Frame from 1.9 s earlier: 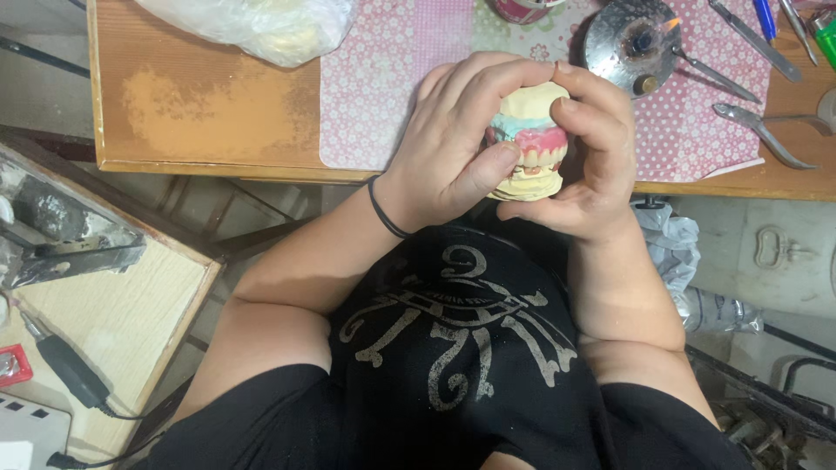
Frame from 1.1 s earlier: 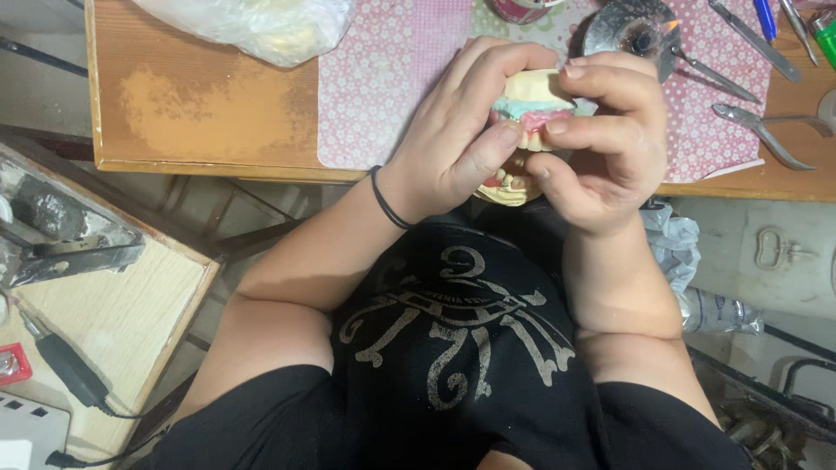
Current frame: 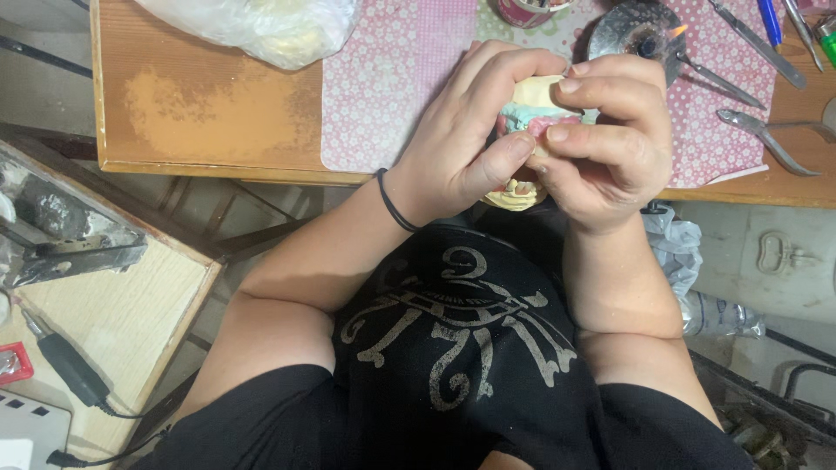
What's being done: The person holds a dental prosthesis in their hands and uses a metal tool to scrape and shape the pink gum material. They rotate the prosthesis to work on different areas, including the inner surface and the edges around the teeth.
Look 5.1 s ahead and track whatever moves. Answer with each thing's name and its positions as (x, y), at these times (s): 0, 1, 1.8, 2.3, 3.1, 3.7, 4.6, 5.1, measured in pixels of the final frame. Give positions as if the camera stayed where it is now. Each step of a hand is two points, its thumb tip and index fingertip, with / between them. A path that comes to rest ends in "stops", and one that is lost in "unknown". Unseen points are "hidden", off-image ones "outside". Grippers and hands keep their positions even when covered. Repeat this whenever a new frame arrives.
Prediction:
dental prosthesis model on articulator: (529, 138) (529, 139) (534, 138) (533, 138) (536, 140) (533, 155) stops
left hand: (538, 127)/(559, 72) (530, 136)/(558, 70) (520, 137)/(556, 68) (520, 133)/(558, 67) (520, 137)/(557, 67) (515, 163)/(556, 92) (523, 182)/(512, 178) (533, 186)/(537, 175)
right hand: (537, 157)/(555, 137) (537, 154)/(553, 137) (544, 149)/(550, 135) (543, 148)/(548, 137) (547, 150)/(600, 94) (549, 166)/(574, 135) stops

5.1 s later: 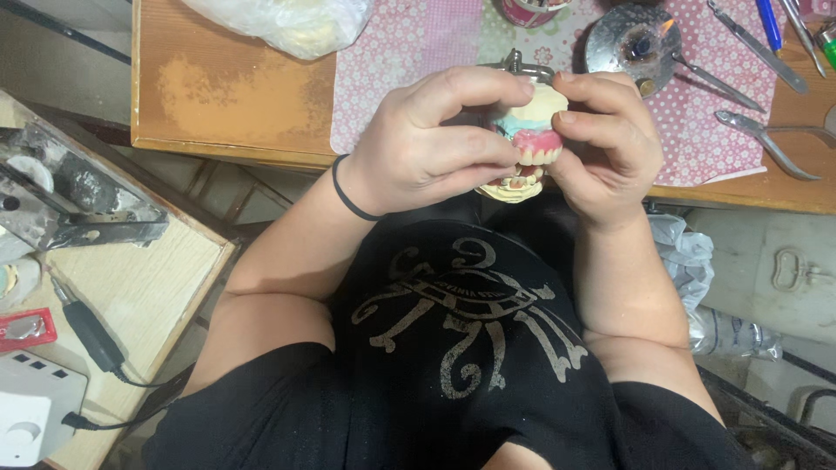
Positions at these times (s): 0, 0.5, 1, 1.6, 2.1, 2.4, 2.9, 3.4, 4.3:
left hand: (518, 162)/(522, 153) (514, 165)/(518, 152) (519, 163)/(522, 150) (513, 145)/(515, 140) (518, 147)/(519, 127) (517, 148)/(522, 113) (519, 149)/(525, 104) (523, 141)/(525, 105) (518, 150)/(520, 139)
right hand: (541, 149)/(560, 120) (543, 147)/(560, 119) (541, 145)/(559, 119) (542, 145)/(562, 119) (524, 163)/(539, 143) (529, 161)/(538, 143) (532, 158)/(538, 142) (539, 160)/(542, 142) (530, 154)/(539, 144)

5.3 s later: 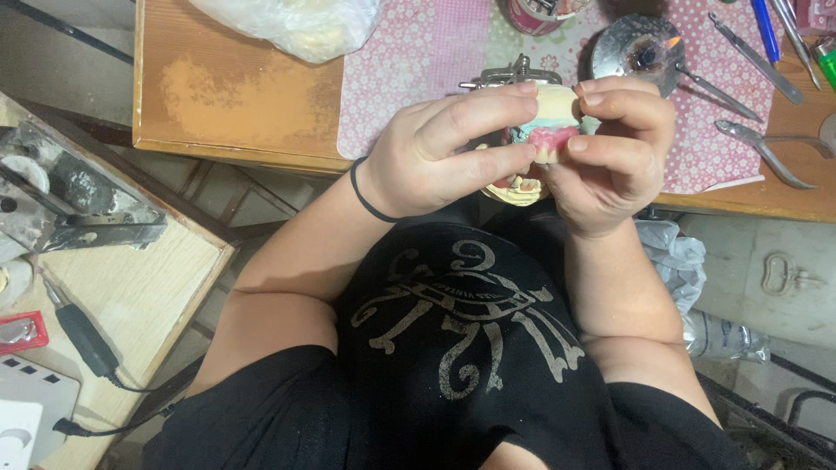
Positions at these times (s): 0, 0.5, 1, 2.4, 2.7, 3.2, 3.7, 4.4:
dental prosthesis model on articulator: (538, 141) (537, 142) (538, 140) (539, 141) (540, 141) (538, 140) (443, 133) (552, 117)
pink plastic bottle with metal nozzle: (828, 134) (828, 134) (828, 134) (828, 134) (828, 134) (828, 134) (828, 134) (742, 148)
left hand: (525, 154)/(531, 146) (525, 153)/(540, 145) (528, 155)/(541, 144) (526, 156)/(541, 145) (530, 148)/(540, 140) (527, 152)/(544, 143) (454, 116)/(445, 62) (513, 105)/(551, 45)
right hand: (549, 155)/(575, 147) (544, 157)/(568, 150) (538, 153)/(554, 150) (536, 158)/(549, 153) (537, 154)/(551, 155) (539, 158)/(557, 146) (643, 101)/(607, 121) (680, 172)/(754, 134)

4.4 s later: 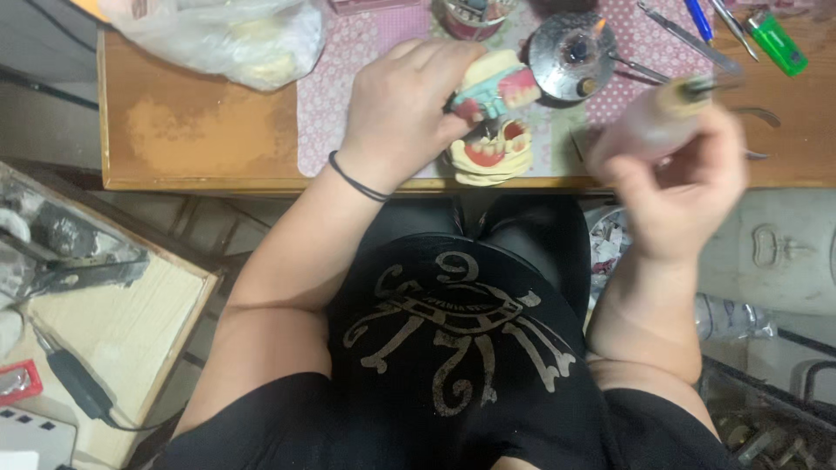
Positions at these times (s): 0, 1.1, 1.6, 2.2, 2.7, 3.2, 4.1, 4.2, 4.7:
dental prosthesis model on articulator: (494, 117) (487, 119) (465, 125) (463, 112) (461, 119) (458, 120) (466, 125) (463, 128) (469, 133)
pink plastic bottle with metal nozzle: (656, 127) (724, 114) (786, 107) (738, 91) stops
left hand: (458, 110)/(481, 51) (477, 106)/(477, 61) (433, 106)/(456, 62) (470, 124)/(460, 65) (460, 123)/(461, 114) (456, 128)/(467, 109) (459, 131)/(466, 105) (452, 136)/(462, 104) (452, 139)/(465, 118)
right hand: (614, 156)/(673, 114) (697, 135)/(758, 104) (780, 110)/(790, 98) (607, 118)/(612, 117) (468, 121)/(484, 100) (469, 120)/(476, 105) (474, 127)/(499, 97) (480, 132)/(509, 102) (477, 145)/(478, 126)

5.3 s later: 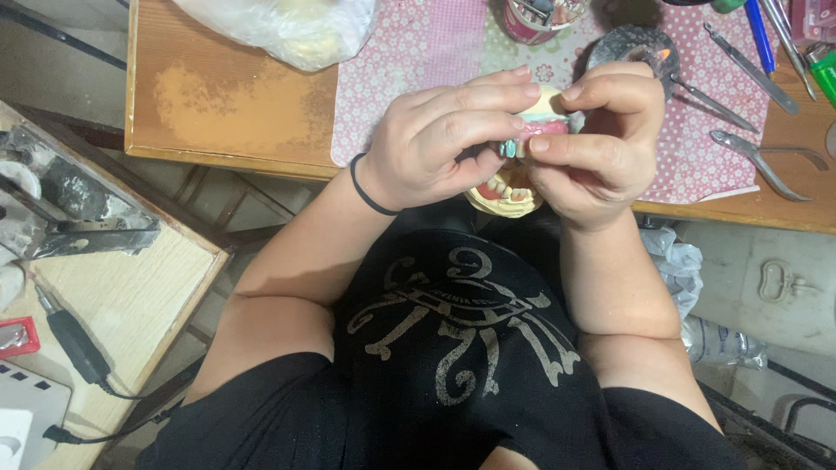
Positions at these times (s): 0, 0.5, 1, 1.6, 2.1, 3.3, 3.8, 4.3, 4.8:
dental prosthesis model on articulator: (525, 149) (525, 150) (518, 163) (520, 173) (516, 176) (527, 143) (525, 140) stops
left hand: (507, 137)/(523, 124) (505, 137)/(515, 132) (503, 187)/(522, 131) (501, 194)/(514, 157) (509, 203)/(516, 161) (513, 137)/(511, 138) (516, 137)/(511, 131) (515, 128)/(517, 132) (512, 125)/(512, 137)
right hand: (532, 146)/(536, 144) (533, 156)/(594, 96) (502, 240)/(559, 113) (506, 243)/(550, 138) (503, 240)/(550, 137) (497, 221)/(573, 79) (552, 175)/(577, 98) (528, 138)/(540, 130) (527, 141)/(536, 127)

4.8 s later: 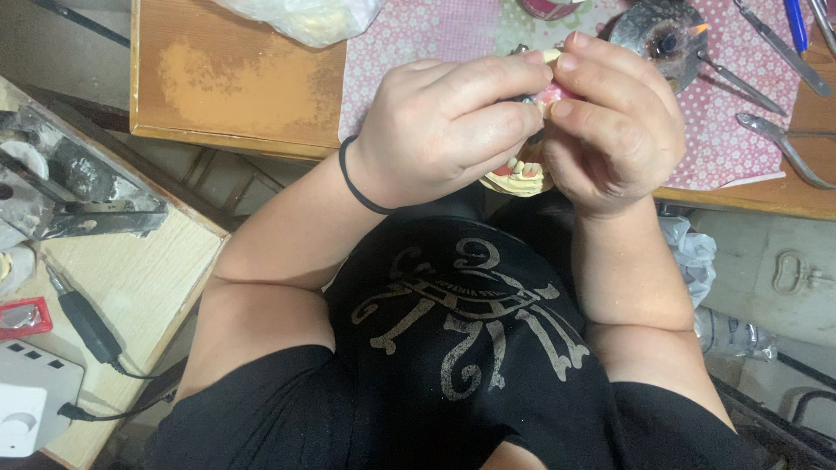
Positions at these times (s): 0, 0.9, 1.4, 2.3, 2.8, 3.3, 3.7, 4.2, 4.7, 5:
dental prosthesis model on articulator: (538, 119) (535, 121) (534, 128) (535, 152) (536, 153) (534, 153) (543, 139) (562, 86) (551, 77) (573, 81)
metal wax carving tool: (742, 85) (742, 85) (742, 85) (742, 85) (742, 85) (742, 85) (742, 85) (742, 85) (734, 73) (780, 71)
left hand: (529, 103)/(529, 117) (529, 106)/(532, 117) (528, 136)/(525, 119) (509, 160)/(561, 98) (508, 161)/(556, 100) (506, 162)/(556, 102) (517, 159)/(548, 85) (542, 79)/outside (554, 80)/(562, 10) (558, 72)/(580, 12)
right hand: (545, 121)/(555, 106) (543, 127)/(556, 111) (547, 135)/(583, 128) (521, 220)/(584, 114) (522, 226)/(575, 119) (522, 224)/(577, 117) (547, 206)/(603, 129) (592, 149)/(625, 122) (771, 85)/(752, 96) (779, 92)/(809, 55)

